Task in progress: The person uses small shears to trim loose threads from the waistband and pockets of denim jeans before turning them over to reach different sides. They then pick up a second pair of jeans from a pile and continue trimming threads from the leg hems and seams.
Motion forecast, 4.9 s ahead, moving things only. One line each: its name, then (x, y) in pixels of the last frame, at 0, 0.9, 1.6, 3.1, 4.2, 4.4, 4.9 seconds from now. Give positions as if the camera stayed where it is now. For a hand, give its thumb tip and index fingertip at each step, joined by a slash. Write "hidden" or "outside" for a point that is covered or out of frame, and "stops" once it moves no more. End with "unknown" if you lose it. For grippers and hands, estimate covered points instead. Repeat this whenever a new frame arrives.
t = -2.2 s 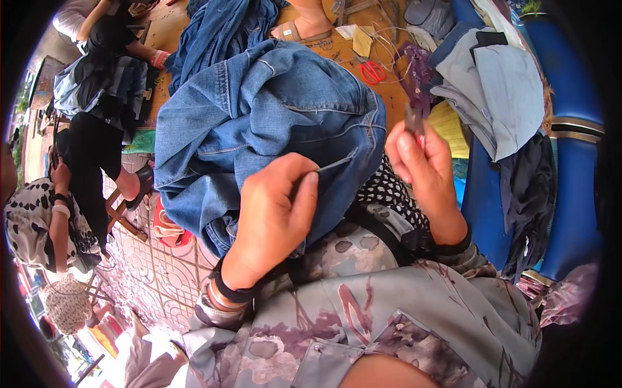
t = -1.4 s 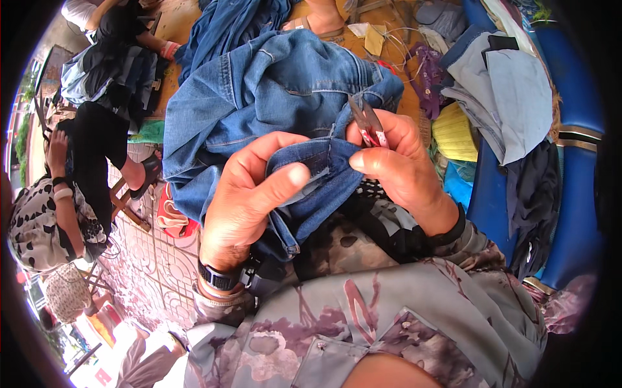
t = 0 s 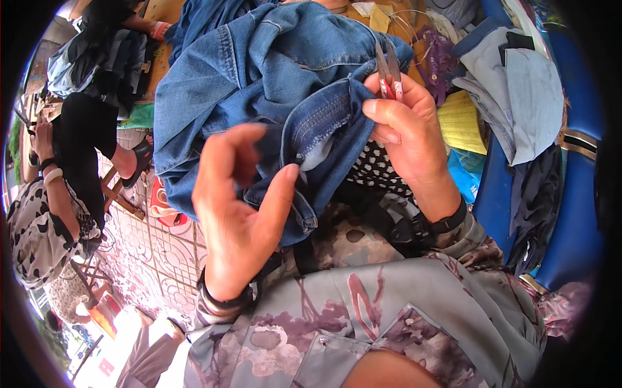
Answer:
blue denim jeans: (277, 102) (251, 120) (251, 123) (277, 118) (268, 100) (269, 97) (264, 63)
small red-handled thread snips: (389, 74) (375, 75) (335, 176) (340, 143) (386, 91) (393, 88) (420, 65)
left hand: (285, 171)/(257, 136) (226, 186)/(225, 157) (296, 164)/(293, 172) (252, 217)/(206, 178) (210, 137)/(213, 126) (209, 146)/(212, 137) (324, 147)/(282, 91)
right hand: (368, 102)/(366, 90) (357, 105)/(357, 93) (312, 192)/(327, 170) (321, 166)/(332, 169) (381, 97)/(372, 101) (386, 89)/(391, 100) (383, 91)/(385, 86)

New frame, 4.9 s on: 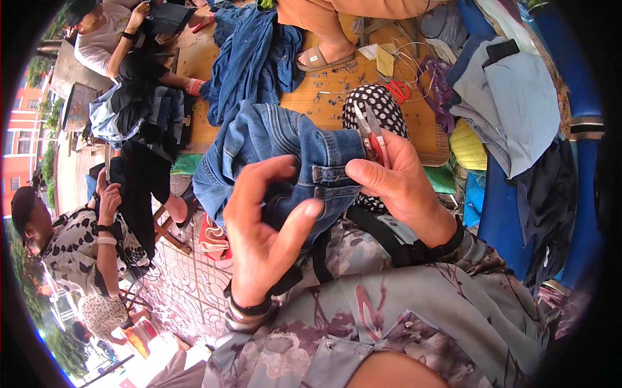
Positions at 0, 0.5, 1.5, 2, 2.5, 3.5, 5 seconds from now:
blue denim jeans: (277, 155) (245, 159) (256, 151) (254, 141) (254, 137) (255, 158) (273, 177)
small red-handled thread snips: (372, 136) (349, 183) (340, 170) (344, 163) (341, 166) (339, 169) (375, 136)
left hand: (315, 200)/(289, 170) (274, 172)/(282, 184) (263, 153)/(275, 152) (288, 185)/(289, 162) (293, 180)/(287, 170) (300, 168)/(295, 156) (220, 205)/(230, 219)
right hand: (346, 162)/(351, 155) (323, 165)/(331, 153) (314, 193)/(323, 174) (318, 185)/(327, 173) (319, 187)/(326, 180) (317, 188)/(322, 190) (361, 150)/(368, 157)

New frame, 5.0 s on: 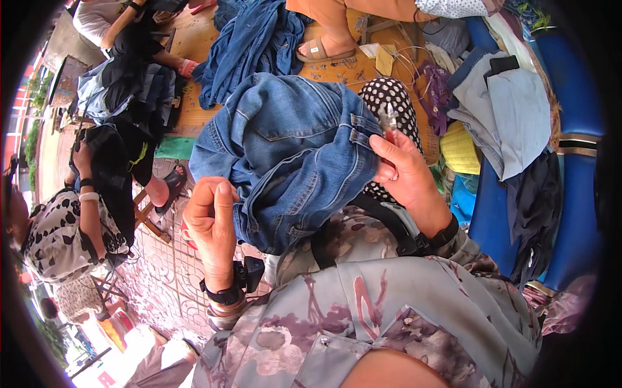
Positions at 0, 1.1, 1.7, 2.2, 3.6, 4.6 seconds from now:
blue denim jeans: (284, 155) (290, 163) (291, 158) (244, 176) (352, 189) (368, 187)
small red-handled thread snips: (389, 124) (429, 133) (430, 96) (430, 64) hidden (541, 109)
left hand: (223, 183)/(231, 200) (208, 211)/(219, 206) (223, 199)/(241, 187) (145, 234)/(137, 229) (266, 198)/(241, 169) (242, 224)/(229, 220)
right hand: (375, 136)/(379, 145) (414, 151)/(412, 136) (391, 109)/(374, 110) (415, 76)/(411, 64) (472, 156)/(469, 144) (520, 97)/(522, 73)

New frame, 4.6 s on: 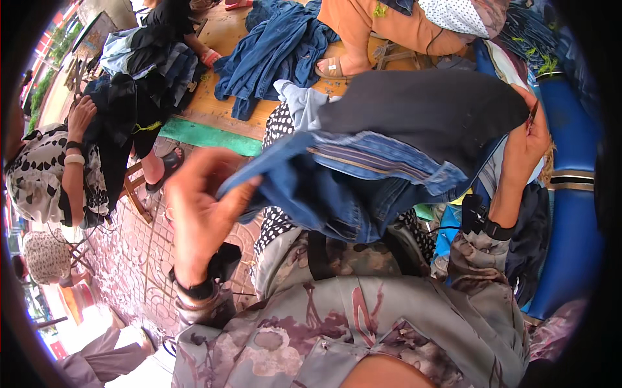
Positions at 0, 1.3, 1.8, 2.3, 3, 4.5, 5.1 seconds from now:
blue denim jeans: (379, 155) (353, 149) (342, 139) (374, 173) (365, 143) (503, 152) (509, 164)
small red-handled thread snips: (532, 116) (484, 130) (493, 141) (500, 154) (462, 206) hidden hidden
left hand: (246, 179)/(234, 171) (247, 172)/(244, 166) (226, 180)/(219, 174) (272, 261)/(282, 262) (397, 193)/(407, 190) (366, 153)/(369, 81) (384, 150)/(378, 137)
right hand: (514, 106)/(515, 85) (472, 133)/(465, 127) (479, 139)/(475, 128) (494, 142)/(488, 141) (449, 206)/(445, 164) unknown

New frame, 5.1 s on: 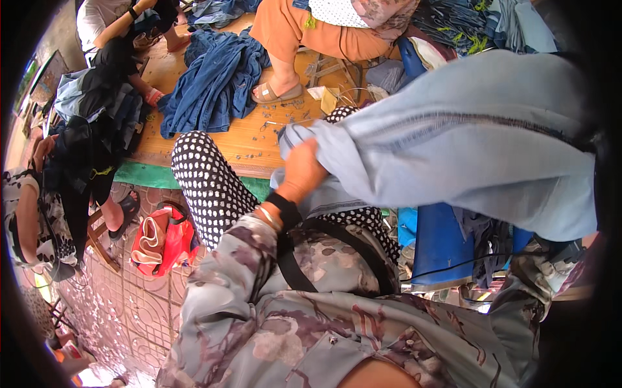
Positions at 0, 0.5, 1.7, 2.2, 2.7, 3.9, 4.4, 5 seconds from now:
blue denim jeans: (447, 141) (297, 151) (236, 188) (232, 194) (222, 193) (249, 190) (242, 182) (245, 180)
small red-handled thread snips: hidden hidden (267, 157) (262, 134) (263, 138) (321, 155) (305, 147) (279, 135)
left hand: (326, 159)/(319, 149) (261, 241)/(239, 224) (294, 224)/(297, 209) (176, 226)/(166, 216) (164, 206)/(168, 201) (237, 232)/(229, 220) (250, 227)/(259, 189) (247, 222)/(246, 191)
right hand: (558, 134)/(552, 124) (545, 116)/(538, 108) (269, 166)/(263, 156) (256, 144)/(253, 147) (254, 145)/(247, 144) (306, 167)/(310, 168) (302, 155)/(303, 147) (259, 151)/(259, 153)

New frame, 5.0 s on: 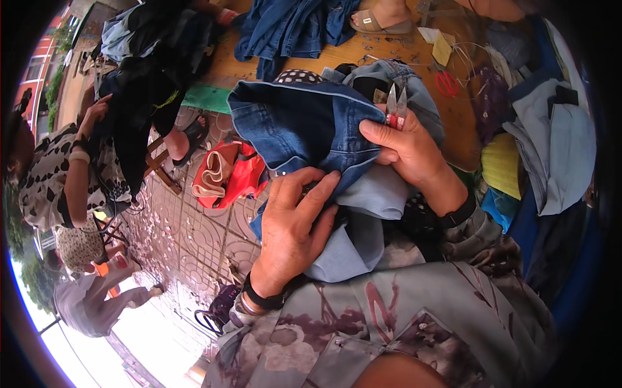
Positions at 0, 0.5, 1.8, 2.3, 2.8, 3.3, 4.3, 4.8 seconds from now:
blue denim jeans: (335, 160) (344, 161) (344, 176) (328, 168) (332, 168) (337, 154) (353, 128) (349, 132)
small red-handled thread snips: (396, 109) (401, 117) (394, 147) (368, 218) (371, 180) (366, 178) (381, 128) (376, 121)
left hand: (326, 209)/(334, 176) (337, 211)/(336, 179) (256, 135)/(235, 129) (228, 141)/(234, 132) (252, 143)/(256, 133) (267, 109)/(268, 105) (311, 97)/(290, 80) (309, 89)/(293, 77)
right hand: (361, 126)/(361, 126) (370, 129)/(363, 128) (359, 162)/(346, 153) (351, 226)/(357, 213) (349, 200)/(353, 192) (340, 193)/(360, 185) (361, 142)/(361, 144) (351, 133)/(354, 133)

